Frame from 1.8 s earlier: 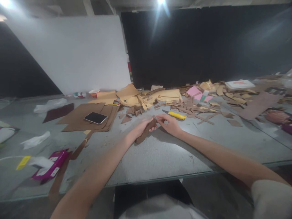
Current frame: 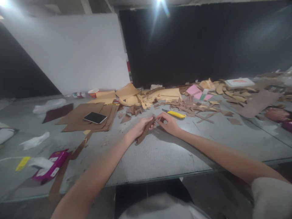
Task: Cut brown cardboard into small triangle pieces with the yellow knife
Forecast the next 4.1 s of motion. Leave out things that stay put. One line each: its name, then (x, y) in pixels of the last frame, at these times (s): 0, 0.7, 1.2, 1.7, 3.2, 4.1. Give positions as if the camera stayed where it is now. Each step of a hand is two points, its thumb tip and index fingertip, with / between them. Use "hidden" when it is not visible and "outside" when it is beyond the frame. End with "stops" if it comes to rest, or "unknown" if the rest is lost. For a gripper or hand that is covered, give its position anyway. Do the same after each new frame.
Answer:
curved brown cardboard strip: (146, 131) (145, 132) (145, 132) (145, 133) (149, 133) (152, 134)
left hand: (154, 118)/(155, 123) (156, 120)/(156, 124) (157, 120)/(156, 126) (156, 120)/(155, 125) (158, 121)/(156, 119) (159, 122)/(157, 120)

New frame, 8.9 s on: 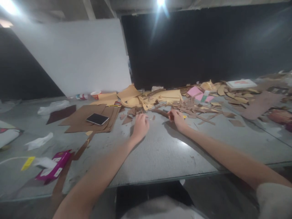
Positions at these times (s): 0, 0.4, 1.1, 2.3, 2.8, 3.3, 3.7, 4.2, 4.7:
small brown cardboard triangle: (127, 120) (135, 121) (148, 121) (158, 120) stops
left hand: (146, 120)/(149, 118) (130, 120)/(130, 116) (148, 122)/(150, 116) (159, 122)/(158, 123) (159, 121)/(158, 122) (159, 122)/(156, 122) (158, 122)/(156, 122) (158, 122)/(157, 121) (157, 121)/(155, 120)
right hand: (171, 110)/(169, 114) (170, 110)/(168, 115) (170, 110)/(168, 116) (162, 119)/(159, 117) (158, 122)/(158, 123) (158, 120)/(160, 124) (159, 120)/(160, 125) (160, 119)/(161, 125) (161, 118)/(160, 116)

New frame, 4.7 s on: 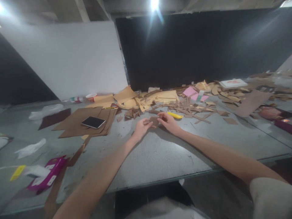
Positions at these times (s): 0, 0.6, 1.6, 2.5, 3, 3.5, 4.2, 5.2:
small brown cardboard triangle: hidden hidden (148, 122) (145, 118) stops
left hand: (155, 122)/(152, 121) (153, 121)/(149, 120) (148, 121)/(147, 120) (151, 120)/(149, 121) (156, 124)/(153, 125) (157, 125)/(154, 126) stops
right hand: (158, 119)/(157, 117) (158, 120)/(157, 118) (160, 118)/(158, 118) (155, 124)/(153, 120) (155, 122)/(156, 124) (155, 123)/(156, 122) stops

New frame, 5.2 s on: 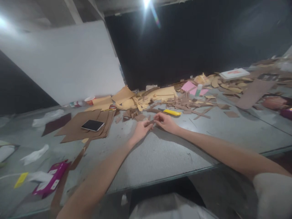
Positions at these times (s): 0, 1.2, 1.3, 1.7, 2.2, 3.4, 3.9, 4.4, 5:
right hand: (154, 121)/(154, 120) (152, 123)/(154, 123) (152, 124)/(155, 125) (153, 123)/(158, 127) (154, 121)/(157, 126) (155, 119)/(155, 120) (155, 120)/(155, 121) (153, 122)/(156, 127) (155, 122)/(157, 123)

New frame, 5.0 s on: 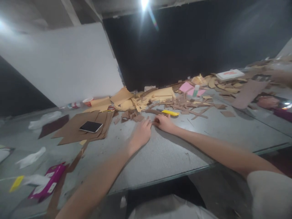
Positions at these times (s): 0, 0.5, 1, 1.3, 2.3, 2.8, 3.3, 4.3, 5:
right hand: (153, 123)/(156, 123) (154, 123)/(154, 123) (156, 122)/(155, 123) (156, 122)/(155, 123) (157, 124)/(154, 125) (157, 126)/(155, 128) (158, 126)/(153, 128) (155, 127)/(153, 126) (155, 130)/(155, 129)

